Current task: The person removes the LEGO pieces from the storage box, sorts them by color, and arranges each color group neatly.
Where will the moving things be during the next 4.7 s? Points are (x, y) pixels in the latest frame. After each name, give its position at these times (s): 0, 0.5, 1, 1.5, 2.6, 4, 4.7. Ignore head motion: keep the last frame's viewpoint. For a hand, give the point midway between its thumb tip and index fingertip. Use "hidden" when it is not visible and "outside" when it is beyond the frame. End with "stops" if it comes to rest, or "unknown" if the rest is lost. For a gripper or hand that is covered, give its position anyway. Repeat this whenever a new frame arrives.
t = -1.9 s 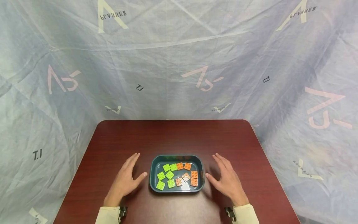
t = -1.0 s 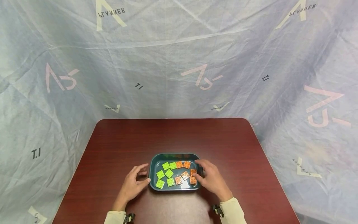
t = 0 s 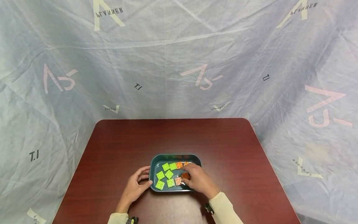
orange square LEGO piece: (178, 181) (178, 181) (178, 181) (178, 181) (178, 181) (182, 171) (189, 154)
right hand: (181, 176) (177, 179) (177, 181) (176, 183) (177, 183) (180, 172) (187, 155)

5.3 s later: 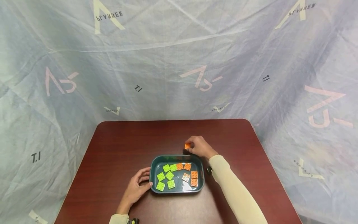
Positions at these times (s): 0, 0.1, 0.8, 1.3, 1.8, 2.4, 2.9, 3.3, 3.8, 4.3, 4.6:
right hand: (187, 147) (187, 146) (188, 141) (189, 141) (189, 142) (190, 141) (188, 144) (185, 149) (183, 159) (181, 168) (180, 173)

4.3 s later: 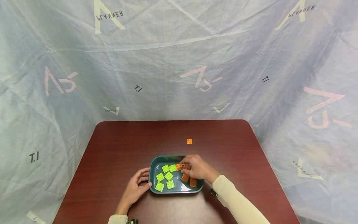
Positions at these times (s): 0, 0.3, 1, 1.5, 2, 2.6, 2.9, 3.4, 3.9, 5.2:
lime green square LEGO piece: (170, 185) (170, 185) (170, 185) (170, 185) (170, 185) (170, 185) (170, 186) (170, 186) (170, 186) (174, 170)
right hand: (181, 168) (180, 173) (176, 178) (172, 183) (171, 185) (170, 187) (170, 188) (170, 187) (170, 187) (176, 172)

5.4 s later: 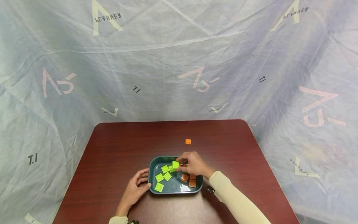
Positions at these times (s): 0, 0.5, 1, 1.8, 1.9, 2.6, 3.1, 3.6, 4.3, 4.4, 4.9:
lime green square LEGO piece: (176, 165) (184, 151) (191, 146) (201, 147) (201, 147) (203, 151) stops
right hand: (177, 166) (186, 153) (192, 146) (202, 147) (203, 147) (204, 152) (203, 152) (203, 149) (193, 150) (191, 151) (182, 158)

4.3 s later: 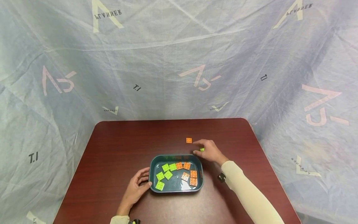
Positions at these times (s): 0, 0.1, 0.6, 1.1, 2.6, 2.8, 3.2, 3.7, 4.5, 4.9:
right hand: (194, 148) (192, 150) (183, 156) (175, 164) (163, 182) (162, 183) (162, 184) (161, 186) stops

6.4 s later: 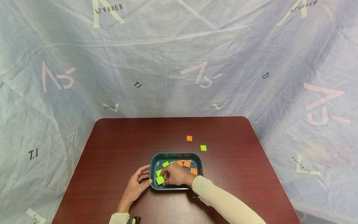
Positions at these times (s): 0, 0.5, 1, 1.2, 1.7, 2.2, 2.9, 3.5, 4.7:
lime green square LEGO piece: (160, 180) (163, 175) (170, 167) (173, 165) (181, 157) (191, 151) (204, 147) (211, 148) (212, 148)
right hand: (162, 182) (164, 176) (171, 169) (174, 167) (183, 158) (192, 153) (206, 149) (213, 149) (214, 149)

